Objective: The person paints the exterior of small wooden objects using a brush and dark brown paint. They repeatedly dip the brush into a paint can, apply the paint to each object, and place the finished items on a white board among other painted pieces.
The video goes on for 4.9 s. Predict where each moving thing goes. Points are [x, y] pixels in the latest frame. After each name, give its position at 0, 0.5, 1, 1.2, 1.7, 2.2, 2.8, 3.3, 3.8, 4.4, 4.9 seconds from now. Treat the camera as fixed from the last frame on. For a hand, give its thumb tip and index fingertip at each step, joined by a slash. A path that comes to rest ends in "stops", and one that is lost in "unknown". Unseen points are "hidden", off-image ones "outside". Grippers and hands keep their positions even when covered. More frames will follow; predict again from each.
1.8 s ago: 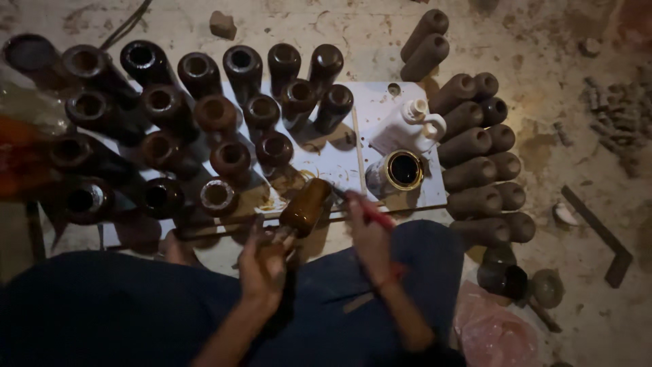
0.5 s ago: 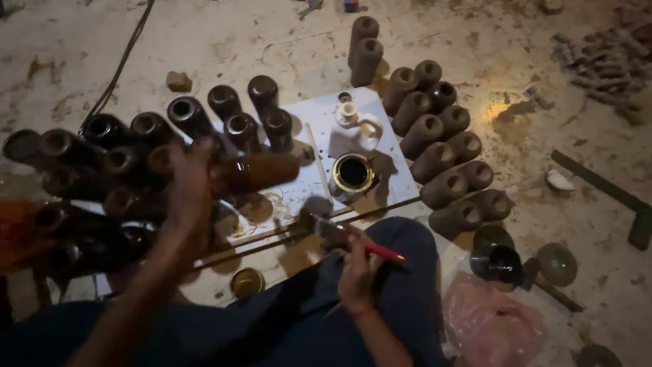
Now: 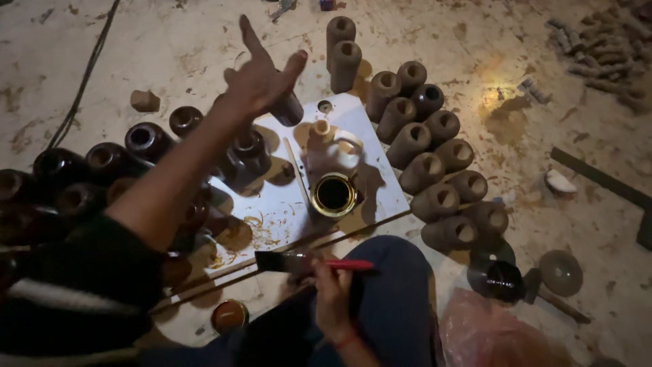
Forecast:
glossy brown wooden vase: [195, 216] [195, 216] [195, 216] [195, 216] [195, 216] [195, 216] [202, 225] [239, 193] [259, 205] [238, 202] [202, 215]
left hand: [323, 43]/outside [331, 73]/[279, 23] [215, 118]/[196, 65] [177, 262]/[168, 223] [252, 308]/[250, 276] [214, 283]/[169, 241] [233, 223]/[192, 155] [134, 208]/[144, 187] [160, 253]/[206, 226] [139, 257]/[187, 233] [205, 183]/[126, 140]
right hand: [317, 251]/[316, 242] [310, 250]/[308, 243] [315, 244]/[305, 242] [311, 245]/[301, 236] [331, 241]/[314, 240] [332, 241]/[313, 241] [326, 240]/[306, 242] [329, 240]/[308, 238] [325, 239]/[308, 235] [321, 243]/[304, 239] [322, 244]/[303, 242]

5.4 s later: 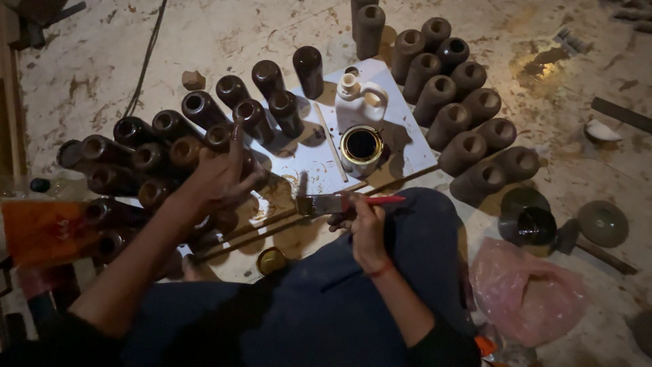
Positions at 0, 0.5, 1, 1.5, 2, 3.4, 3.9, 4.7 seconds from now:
red-handled paintbrush: [349, 203] [349, 203] [348, 201] [357, 197] [398, 185] [399, 196] stops
glossy brown wooden vase: [239, 186] [242, 167] stops
glossy brown wooden vase: [255, 120] [255, 120] [259, 119] [254, 131] [297, 188] [270, 154] [235, 134] [254, 125]
left hand: [271, 171]/[241, 103] [254, 129]/[233, 74] [285, 98]/[240, 45] [184, 65]/[181, 57] [217, 107]/[259, 103] [164, 149]/[209, 149] [124, 103]/[208, 117] [282, 76]/[213, 45]
right hand: [354, 190]/[339, 192] [355, 188]/[339, 192] [355, 188]/[338, 192] [375, 181]/[352, 181] [389, 188]/[368, 176] [424, 174]/[402, 173] [417, 175]/[396, 173] [413, 176]/[395, 175]

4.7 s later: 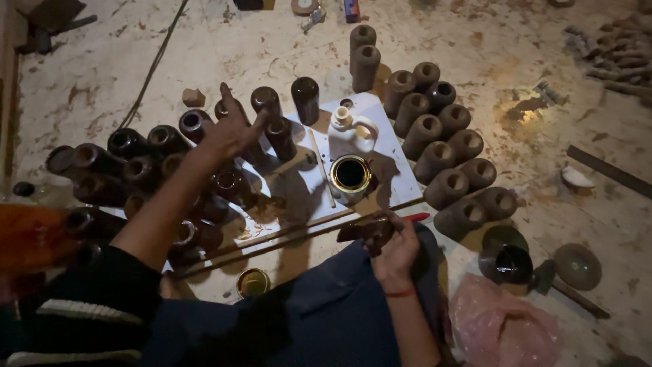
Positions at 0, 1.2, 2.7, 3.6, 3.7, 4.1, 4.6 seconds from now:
red-handled paintbrush: [381, 226] [377, 234] [381, 216] [385, 153] [386, 154] [428, 160] [368, 203]
small wooden vase: [365, 68] [365, 68] [273, 257] [292, 252] [290, 251] [290, 247] [291, 240]
left hand: [281, 105]/[217, 71] [345, 114]/[339, 88] [245, 237]/[285, 242] [285, 249]/[287, 229] [289, 255]/[287, 228] [299, 258]/[287, 225] [309, 263]/[280, 218]
right hand: [399, 209]/[382, 206] [397, 217]/[378, 211] [385, 210]/[373, 211] [367, 158]/[378, 156] [369, 158]/[379, 159] [424, 149]/[421, 157] [355, 205]/[349, 207]

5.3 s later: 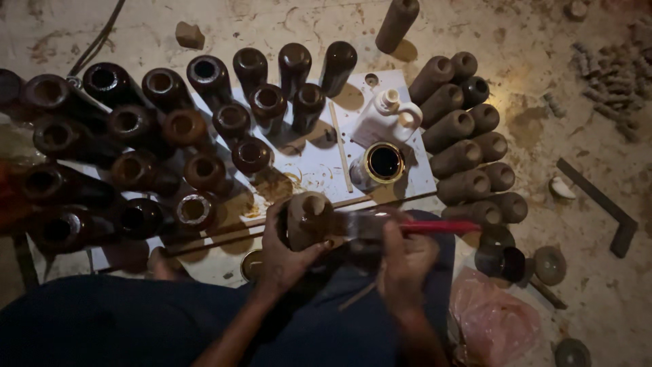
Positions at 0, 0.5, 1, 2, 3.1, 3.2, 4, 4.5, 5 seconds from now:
red-handled paintbrush: [403, 226] [411, 189] [400, 258] [436, 150] [383, 268] [379, 300] [369, 293] [377, 303] [393, 205]
small wooden vase: [309, 220] [316, 234] [314, 235] [314, 224] [317, 227] [320, 225] [320, 226] [317, 228] [326, 239]
left hand: [326, 244]/[291, 198] [320, 269]/[315, 212] [314, 268]/[311, 212] [326, 252]/[306, 202] [313, 248]/[311, 208] [315, 245]/[309, 207] [320, 245]/[305, 203] [324, 250]/[304, 204] [306, 245]/[320, 215]
right hand: [392, 222]/[384, 210] [401, 190]/[389, 198] [373, 263]/[377, 249] [428, 148]/[426, 159] [376, 261]/[365, 245] [366, 278]/[358, 264] [361, 281]/[358, 263] [367, 292]/[355, 274] [377, 206]/[372, 211]

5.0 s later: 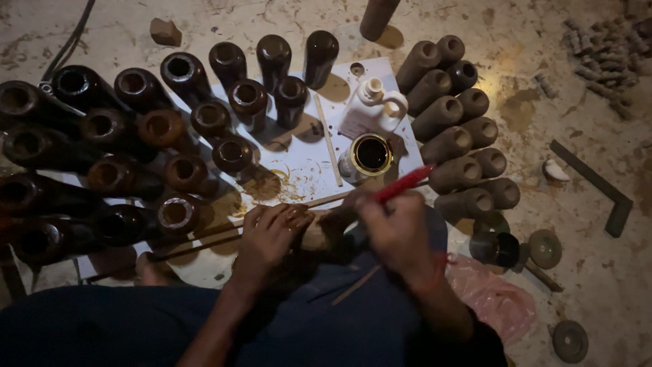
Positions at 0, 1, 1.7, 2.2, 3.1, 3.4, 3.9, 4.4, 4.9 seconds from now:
red-handled paintbrush: [379, 197] [360, 288] [304, 297] [384, 223] [384, 215] [382, 214] [392, 211] [415, 138] [411, 138]
small wooden vase: [314, 234] [293, 226] [273, 208] [271, 203] [297, 183] [297, 183] [302, 191] [286, 197] [281, 201]
left hand: [296, 242]/[308, 210] [309, 251]/[277, 202] [300, 230]/[262, 196] [301, 224]/[260, 177] [264, 203]/[226, 173] [288, 187]/[285, 141] [311, 193]/[302, 134] [260, 193]/[212, 154] [204, 234]/[236, 214]
right hand: [362, 198]/[358, 204] [367, 298]/[361, 276] [300, 282]/[304, 262] [383, 220]/[374, 208] [387, 211]/[377, 204] [387, 211]/[377, 204] [395, 209]/[384, 205] [402, 138]/[404, 138] [392, 139]/[394, 142]

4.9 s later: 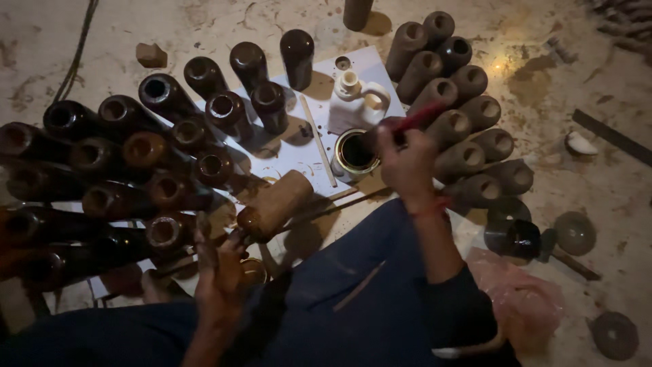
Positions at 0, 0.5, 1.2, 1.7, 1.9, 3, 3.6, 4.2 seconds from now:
red-handled paintbrush: [402, 125] [416, 163] [294, 246] [296, 282] [303, 234] [281, 316] [290, 286] [291, 325]
left hand: [200, 248]/[233, 223] [199, 255]/[221, 221] [220, 275]/[224, 240] [217, 276]/[219, 234] [220, 274]/[220, 234] [221, 276]/[258, 248] [217, 269]/[250, 230] [210, 259]/[241, 231]
right hand: [382, 129]/[386, 132] [422, 164]/[411, 161] [290, 239]/[291, 216] [287, 247]/[289, 225] [295, 241]/[298, 219] [278, 290]/[275, 271] [283, 266]/[280, 243] [285, 295]/[280, 282]

